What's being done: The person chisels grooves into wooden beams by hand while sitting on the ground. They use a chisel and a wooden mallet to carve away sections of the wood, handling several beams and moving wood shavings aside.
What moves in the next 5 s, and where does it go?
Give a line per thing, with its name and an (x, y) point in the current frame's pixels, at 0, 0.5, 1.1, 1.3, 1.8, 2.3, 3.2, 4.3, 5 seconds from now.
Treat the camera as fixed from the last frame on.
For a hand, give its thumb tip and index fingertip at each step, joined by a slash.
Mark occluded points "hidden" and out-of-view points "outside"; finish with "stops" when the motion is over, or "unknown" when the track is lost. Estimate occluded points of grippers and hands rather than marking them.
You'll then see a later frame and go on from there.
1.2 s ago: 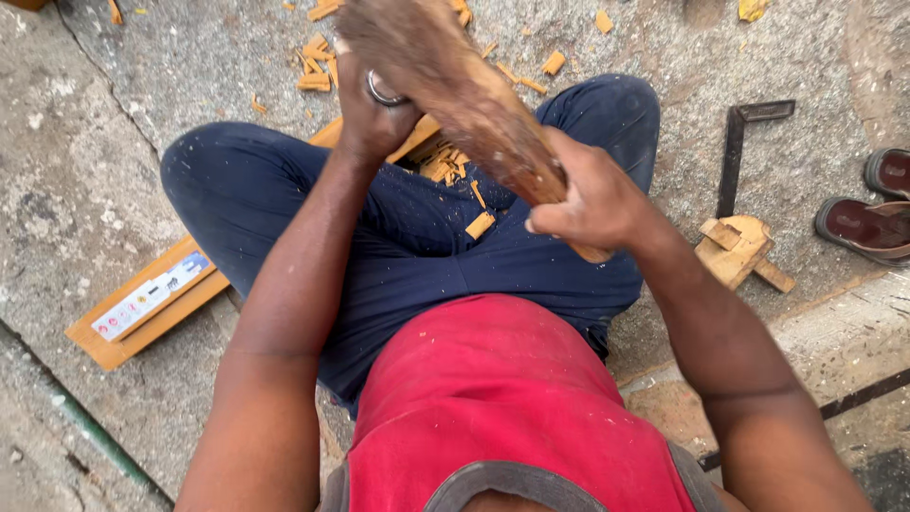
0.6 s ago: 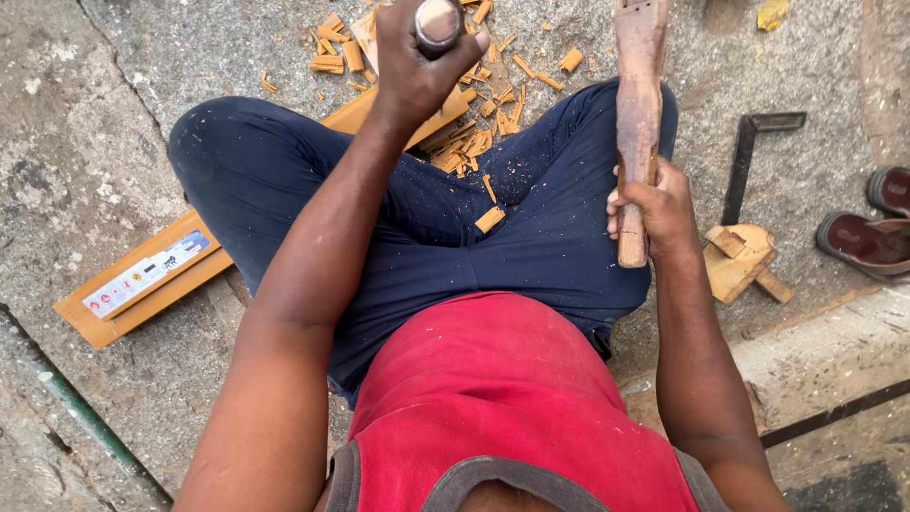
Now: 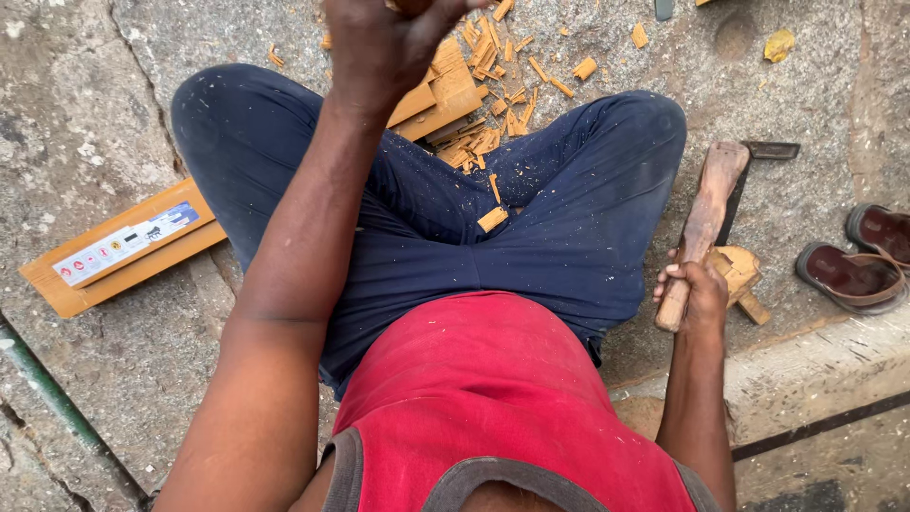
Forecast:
wooden mallet: (704, 228) (644, 133) (648, 137) (650, 138) (647, 130) (649, 79) hidden outside (425, 0)
chisel with metal-ringed handle: (417, 38) (369, 48) (366, 49) (368, 53) (366, 50) (365, 50) (371, 44) (395, 24) (362, 27)
right hand: (675, 267)/(673, 250) (626, 205)/(631, 180) (633, 204)/(627, 176) (635, 202)/(628, 174) (628, 200)/(629, 175) (612, 158)/(631, 90) (500, 55)/outside (578, 101)/(612, 7) (553, 117)/(574, 47)

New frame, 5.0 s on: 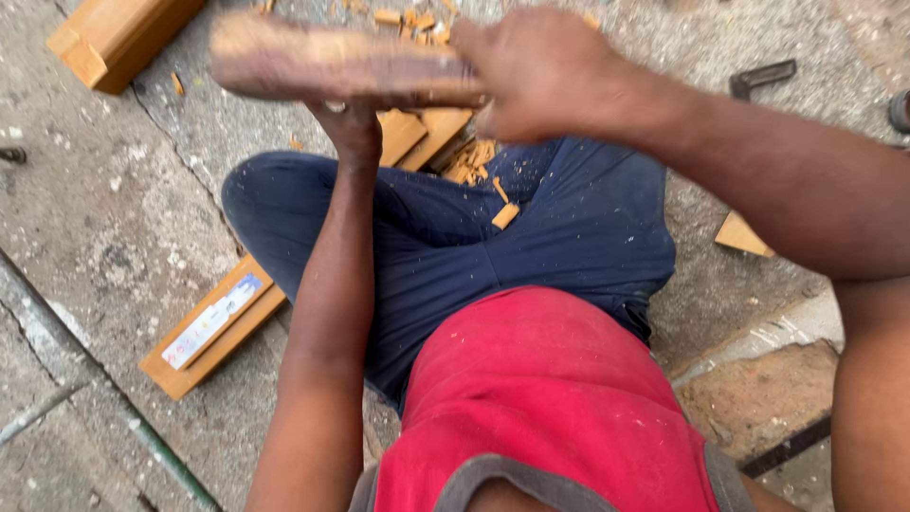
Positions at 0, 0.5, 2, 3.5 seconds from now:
wooden mallet: (348, 67) (356, 21) (589, 51) (514, 82)
chisel with metal-ringed handle: (341, 107) (358, 89) (348, 82) (445, 97)
left hand: (363, 90)/(321, 71) (358, 72)/(360, 74) (353, 58)/(353, 68) (435, 50)/(451, 70)
right hand: (492, 117)/(486, 53) (504, 106)/(504, 37) (619, 139)/(633, 95) (503, 157)/(517, 89)

